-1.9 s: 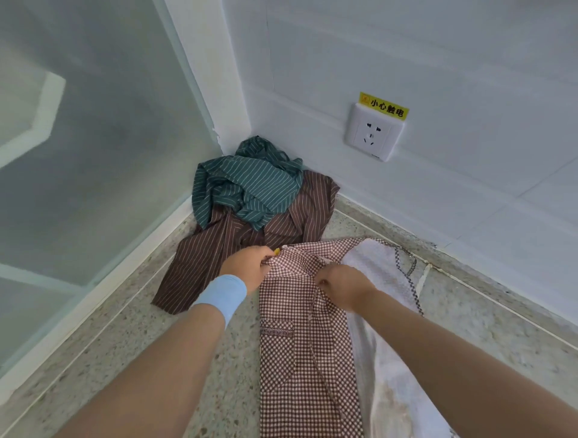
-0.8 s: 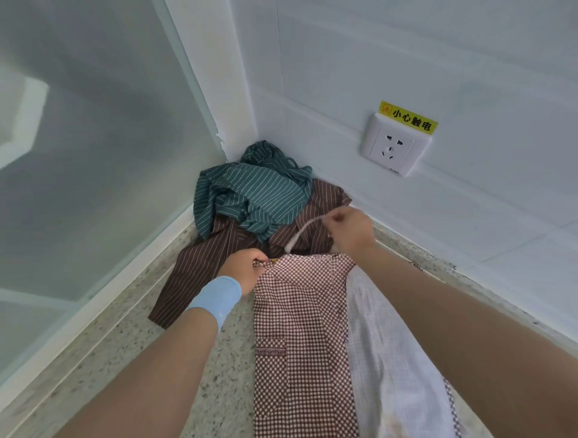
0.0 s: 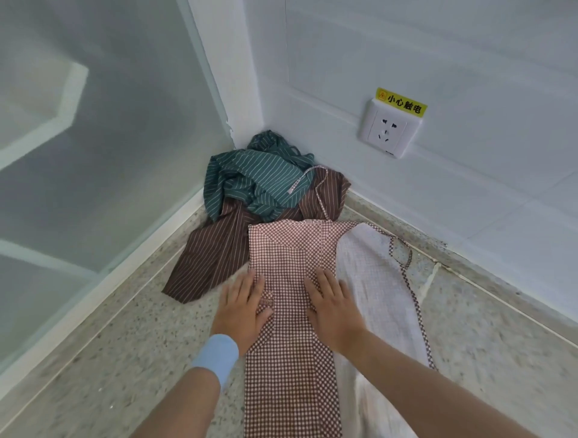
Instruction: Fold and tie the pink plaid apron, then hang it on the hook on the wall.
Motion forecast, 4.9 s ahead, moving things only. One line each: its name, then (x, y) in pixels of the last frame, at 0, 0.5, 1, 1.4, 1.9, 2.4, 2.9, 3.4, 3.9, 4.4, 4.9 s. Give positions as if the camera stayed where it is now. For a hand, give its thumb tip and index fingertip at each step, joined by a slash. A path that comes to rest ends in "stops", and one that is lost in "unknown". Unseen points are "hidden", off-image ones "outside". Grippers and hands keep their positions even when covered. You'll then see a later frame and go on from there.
pink plaid apron: (316, 334) (314, 348) (324, 350) (328, 394) (298, 375) (298, 344) (300, 331) (293, 369) (292, 333) (301, 314) (298, 307)
left hand: (268, 307)/(260, 276) (283, 379)/(273, 329) (329, 421)/(333, 384) (391, 430)/(382, 422) (275, 428)/(278, 426) (332, 363)/(335, 358) (351, 331)/(350, 348) (286, 308)/(294, 312) (236, 261)/(239, 249) (305, 255)/(304, 271) (277, 232)/(279, 230)
right hand: (310, 309)/(309, 279) (321, 364)/(319, 321) (438, 434)/(452, 423) (398, 435)/outside (326, 401)/(322, 394) (401, 338)/(399, 320) (401, 342)/(397, 342) (281, 343)/(277, 335) (322, 294)/(315, 279) (331, 281)/(309, 285) (325, 254)/(313, 242)

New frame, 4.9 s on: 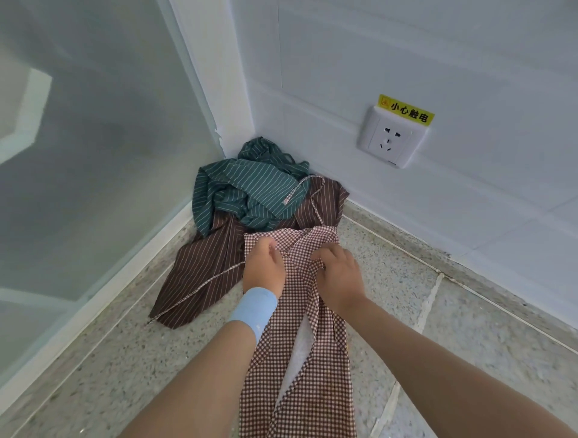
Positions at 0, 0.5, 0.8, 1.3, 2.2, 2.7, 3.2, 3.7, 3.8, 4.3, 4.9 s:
pink plaid apron: (298, 330) (298, 324) (293, 322) (297, 337) (291, 381) (283, 400) (284, 436) outside outside (317, 362) (305, 359)
left hand: (274, 248)/(275, 246) (279, 235)/(279, 238) (260, 246)/(253, 232) (271, 315)/(272, 314) outside/(291, 403) outside outside (279, 437)/outside (286, 403)/(283, 407) (306, 356)/(309, 346) (272, 397)/(270, 359)
right hand: (325, 271)/(312, 257) (330, 262)/(321, 240) (319, 274)/(312, 242) (314, 332)/(310, 298) outside/(313, 413) outside outside (363, 412)/(361, 429) (363, 388)/(358, 400) (348, 316)/(344, 314) (334, 403)/(327, 363)

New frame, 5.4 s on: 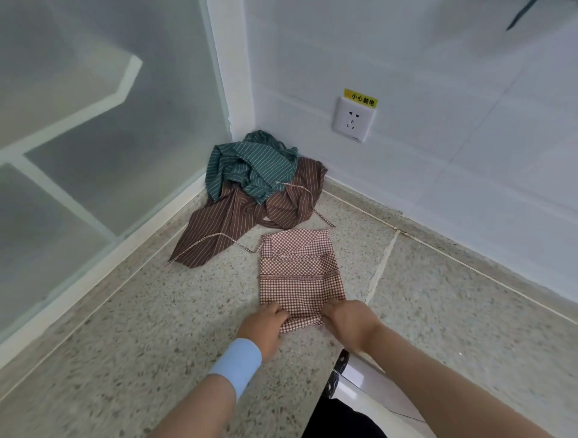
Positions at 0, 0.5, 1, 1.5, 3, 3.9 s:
pink plaid apron: (299, 280) (302, 290) (310, 285) (302, 284) (310, 282) (305, 278)
left hand: (284, 335)/(287, 317) (282, 280)/(283, 280) (305, 279)/(306, 266) (280, 287)/(276, 265) (289, 293)/(299, 277) (288, 287)/(285, 286)
right hand: (324, 317)/(329, 319) (327, 278)/(329, 275) (325, 259)/(323, 256) (321, 287)/(326, 270) (326, 274)/(328, 265) (325, 279)/(327, 283)

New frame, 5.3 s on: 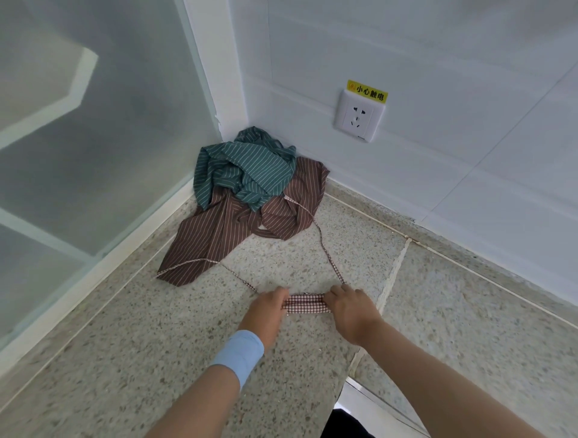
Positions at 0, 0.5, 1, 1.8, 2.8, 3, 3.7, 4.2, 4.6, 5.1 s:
pink plaid apron: (305, 303) (306, 298) (307, 296) (326, 320) outside outside hidden hidden hidden outside
left hand: (279, 306)/(287, 293) (283, 296)/(293, 287) (292, 306)/(295, 296) (329, 325)/(351, 319) outside/(483, 369) unknown
right hand: (336, 305)/(327, 296) (336, 290)/(328, 279) (330, 309)/(324, 294) (366, 325)/(348, 273) unknown

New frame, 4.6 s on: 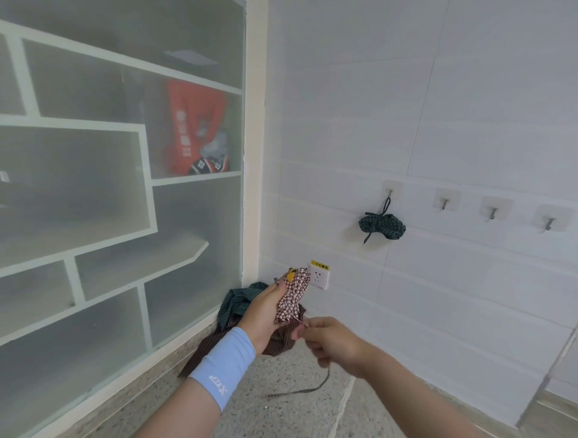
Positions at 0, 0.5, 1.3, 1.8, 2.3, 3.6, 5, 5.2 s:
pink plaid apron: (292, 294) (301, 350) (280, 322) (291, 346) (289, 389) (302, 423) (300, 413) (301, 410)
left hand: (285, 282)/(296, 278) (307, 330)/(295, 349) (273, 308)/(284, 310) (286, 336)/(294, 334) (287, 383)/(288, 390) (305, 413)/(307, 419) (289, 409)/(292, 415) (283, 406)/(282, 406)
right hand: (297, 335)/(295, 339) (321, 332)/(320, 332) (289, 332)/(288, 339) (294, 329)/(287, 343) (286, 392)/(289, 382) (310, 406)/(308, 409) (306, 410)/(303, 417) (305, 406)/(304, 413)

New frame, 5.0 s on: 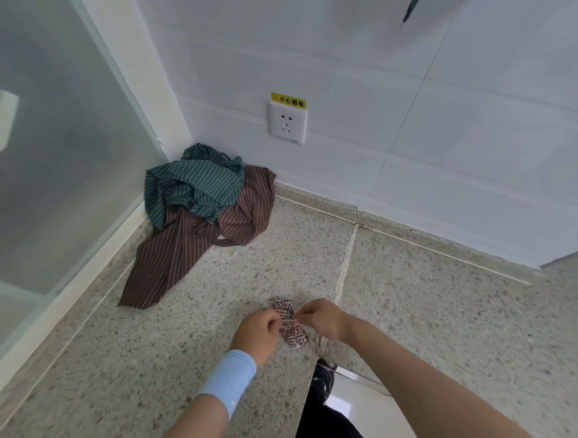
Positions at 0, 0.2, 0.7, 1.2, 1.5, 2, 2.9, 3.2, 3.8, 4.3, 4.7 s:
pink plaid apron: (290, 322) (292, 318) (291, 313) (286, 304) (288, 300) (291, 317) (290, 312) (294, 310) (300, 320) (299, 304) (297, 312)
left hand: (275, 321)/(281, 326) (266, 319)/(265, 325) (275, 313)/(281, 326) (269, 308)/(265, 319) (264, 304)/(257, 315) (285, 310)/(286, 314) (294, 316)/(296, 325) (296, 309)/(299, 320) (305, 322)/(288, 330) (292, 309)/(296, 315) (294, 318)/(297, 320)
right hand: (297, 318)/(295, 324) (296, 311)/(296, 317) (296, 305)/(298, 308) (295, 303)/(295, 302) (299, 297)/(304, 304) (302, 309)/(297, 309) (290, 308)/(291, 311) (296, 308)/(301, 309) (304, 294)/(304, 296) (294, 328)/(300, 314) (301, 314)/(297, 312)

